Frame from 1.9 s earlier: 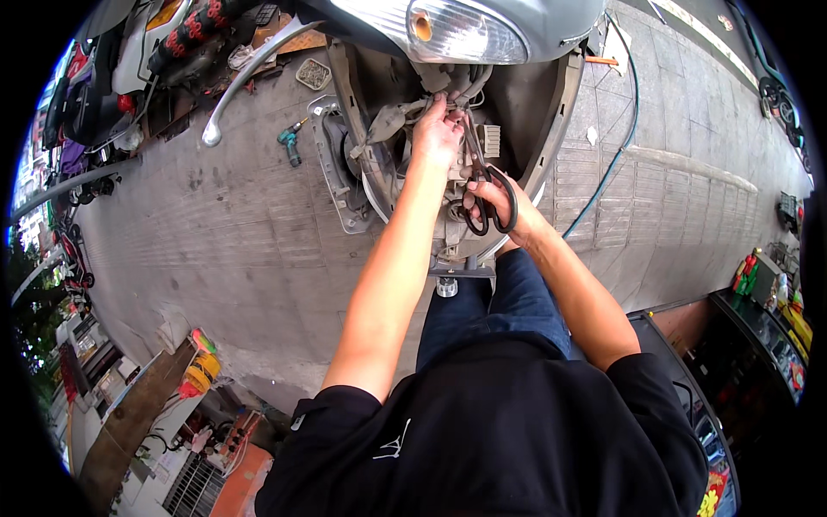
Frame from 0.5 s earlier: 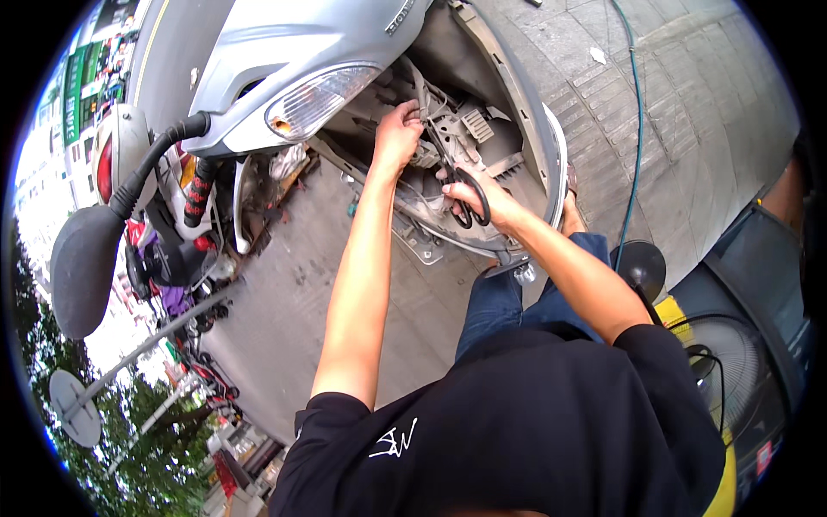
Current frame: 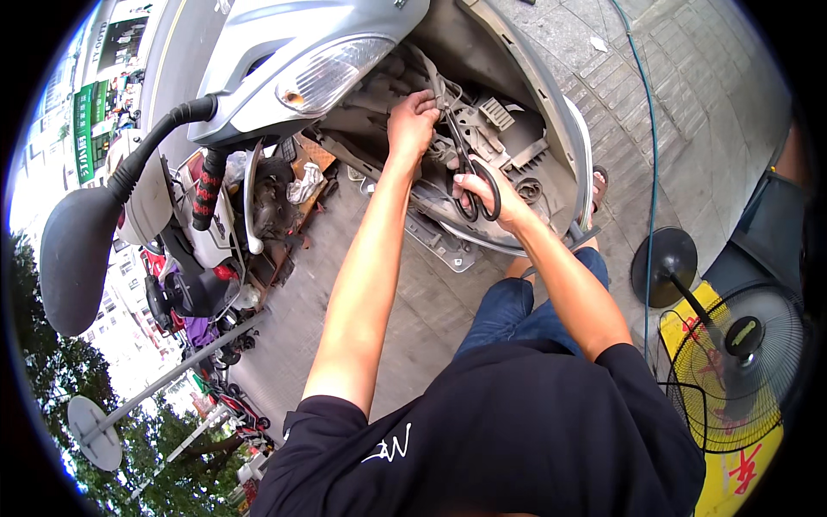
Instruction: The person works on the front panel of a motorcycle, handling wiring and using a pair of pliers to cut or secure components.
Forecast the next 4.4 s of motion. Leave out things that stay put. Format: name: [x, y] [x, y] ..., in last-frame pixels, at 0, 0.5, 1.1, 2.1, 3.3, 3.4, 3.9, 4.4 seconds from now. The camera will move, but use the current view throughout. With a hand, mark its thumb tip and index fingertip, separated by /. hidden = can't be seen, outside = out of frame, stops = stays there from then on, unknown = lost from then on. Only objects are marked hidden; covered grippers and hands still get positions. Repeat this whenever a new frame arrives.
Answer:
black-handled scissors: [465, 167] [462, 162] [461, 163] [462, 159] [486, 148] [490, 124] [490, 114] [494, 109]
right hand: [458, 177]/[452, 170] [456, 171]/[447, 162] [456, 170]/[446, 157] [460, 167]/[449, 153] [474, 134]/[465, 146] [474, 120]/[470, 136] [476, 114]/[479, 131] [481, 112]/[482, 125]

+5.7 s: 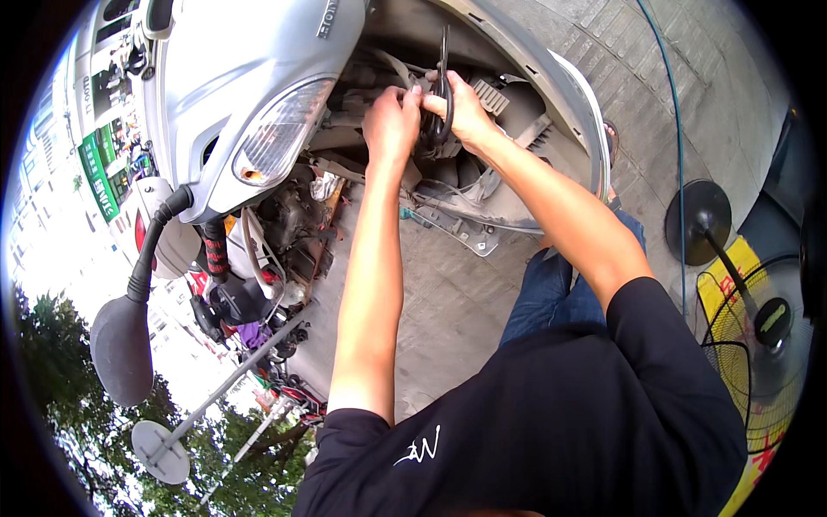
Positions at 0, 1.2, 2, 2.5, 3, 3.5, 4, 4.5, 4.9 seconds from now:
black-handled scissors: [442, 90] [449, 91] [434, 146] [438, 138] [430, 137] [448, 136] [434, 133] [432, 129] [435, 125]
right hand: [419, 99]/[428, 78] [428, 95]/[432, 84] [424, 151]/[425, 145] [419, 145]/[427, 133] [421, 142]/[436, 126] [432, 139]/[432, 140] [422, 139]/[432, 126] [419, 134]/[430, 121] [420, 130]/[431, 121]

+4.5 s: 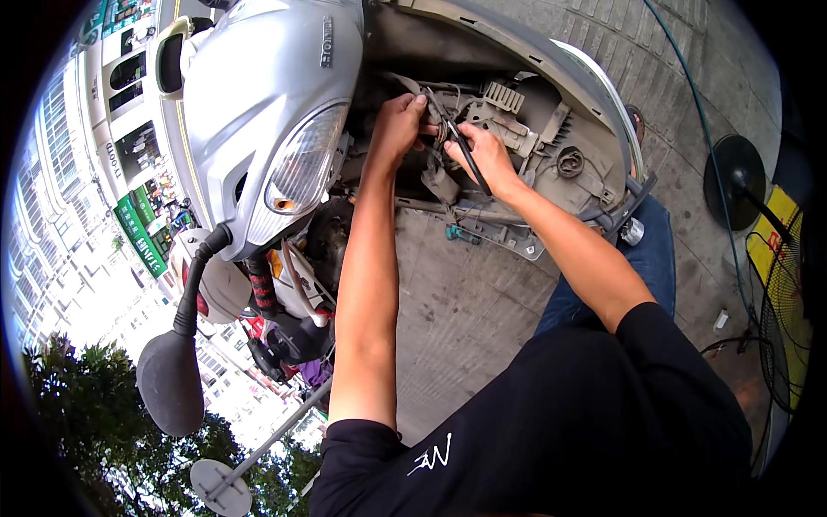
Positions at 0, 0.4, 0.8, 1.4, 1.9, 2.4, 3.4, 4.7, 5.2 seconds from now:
black-handled scissors: [459, 140] [460, 135] [460, 133] [463, 135] [459, 132] [471, 120] [499, 159] [521, 100] [503, 151]
dusty grey wiring harness: [428, 107] [426, 108] [427, 107] [427, 112] [429, 116] [437, 118] [435, 121] [437, 131] [435, 124]
left hand: [423, 95]/[432, 108] [424, 96]/[432, 107] [422, 95]/[432, 105] [422, 99]/[430, 111] [429, 106]/[432, 118] [432, 104]/[432, 120] [444, 125]/[432, 110] [440, 133]/[422, 121] [442, 128]/[418, 117]
right hand: [447, 147]/[456, 133] [447, 143]/[456, 133] [444, 138]/[451, 137] [443, 139]/[449, 148] [444, 135]/[452, 141] [449, 120]/[460, 135] [493, 167]/[495, 170] [526, 88]/[486, 90] [500, 158]/[486, 165]

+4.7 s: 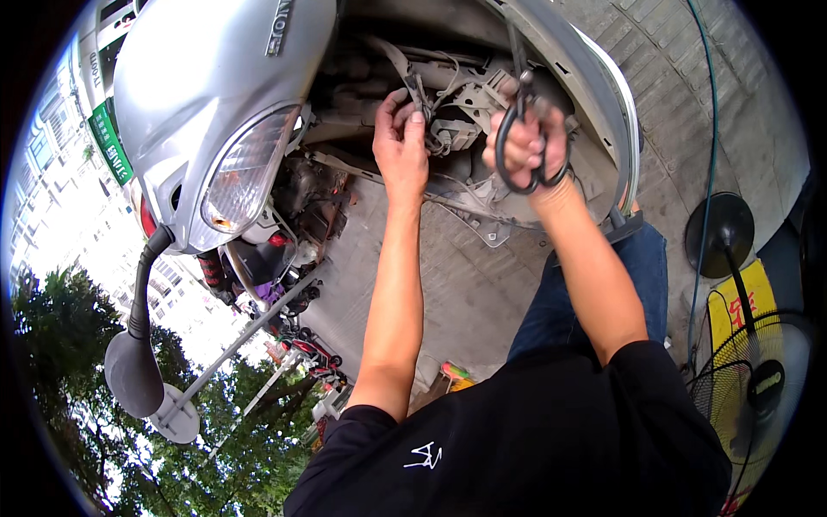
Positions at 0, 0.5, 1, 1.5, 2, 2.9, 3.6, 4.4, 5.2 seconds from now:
black-handled scissors: [527, 116] [489, 153] [486, 155] [485, 147] [494, 139] [477, 150] [466, 158] [456, 150] [446, 142]
right hand: [540, 103]/[489, 91] [483, 164]/[465, 161] [479, 165]/[461, 170] [489, 160]/[465, 163] [493, 159]/[474, 143] [482, 137]/[445, 154] [458, 171]/[445, 160] [443, 169]/[450, 146] [438, 156]/[440, 137]

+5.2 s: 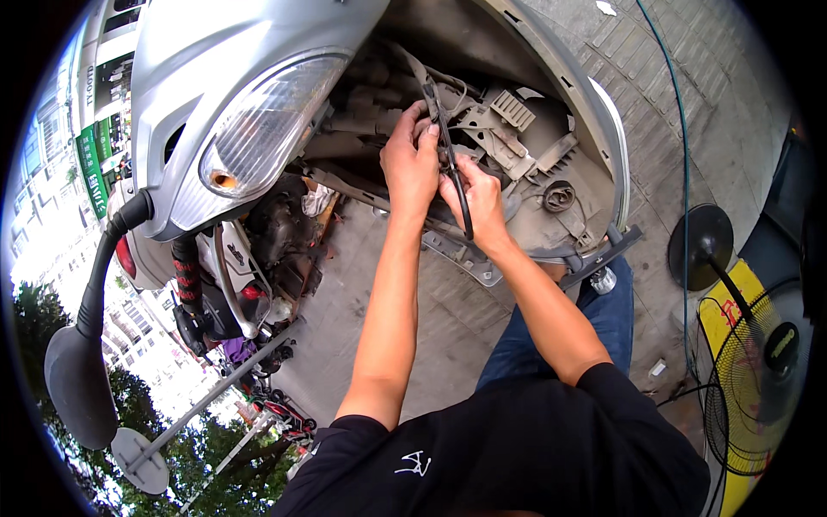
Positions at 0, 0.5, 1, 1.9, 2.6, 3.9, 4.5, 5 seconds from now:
black-handled scissors: [452, 163] [447, 157] [465, 151] [510, 175] [478, 154] [456, 147] [454, 148] [450, 138]
dusty grey wiring harness: [432, 114] [430, 114] [436, 114] [431, 98] [431, 94] [437, 112] stops
left hand: [432, 128]/[422, 110] [430, 131]/[422, 110] [432, 128]/[423, 109] [436, 99]/[430, 89] [430, 82]/[433, 78] [434, 122]/[437, 100] [436, 121]/[429, 100] [440, 117]/[426, 99]
right hand: [444, 177]/[445, 158] [441, 170]/[450, 156] [450, 160]/[463, 139] [499, 183]/[502, 153] [479, 161]/[484, 124] [447, 159]/[464, 133] [438, 159]/[455, 141] [447, 144]/[456, 126]

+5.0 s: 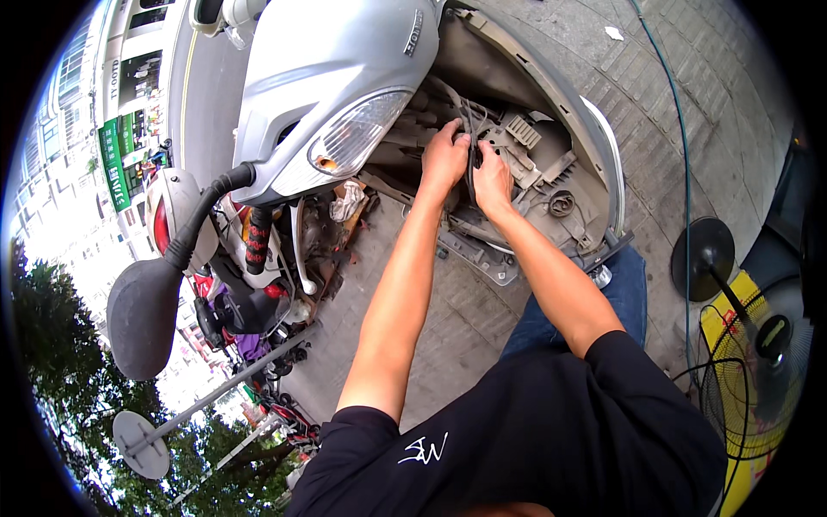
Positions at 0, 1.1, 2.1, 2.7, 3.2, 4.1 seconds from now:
black-handled scissors: [473, 153] [480, 140] [482, 143] [483, 142] [481, 124] [518, 116]
dusty grey wiring harness: [463, 125] [453, 141] [454, 142] [455, 142] [459, 142] [478, 131]
left hand: [466, 135]/[454, 119] [449, 143]/[443, 137] [447, 140]/[441, 129] [450, 144]/[440, 138] [468, 154]/[450, 152] [472, 128]/[468, 122]
right hand: [471, 157]/[479, 142] [462, 149]/[465, 129] [464, 144]/[465, 132] [464, 145]/[463, 134] [460, 134]/[461, 125] [500, 128]/[488, 115]

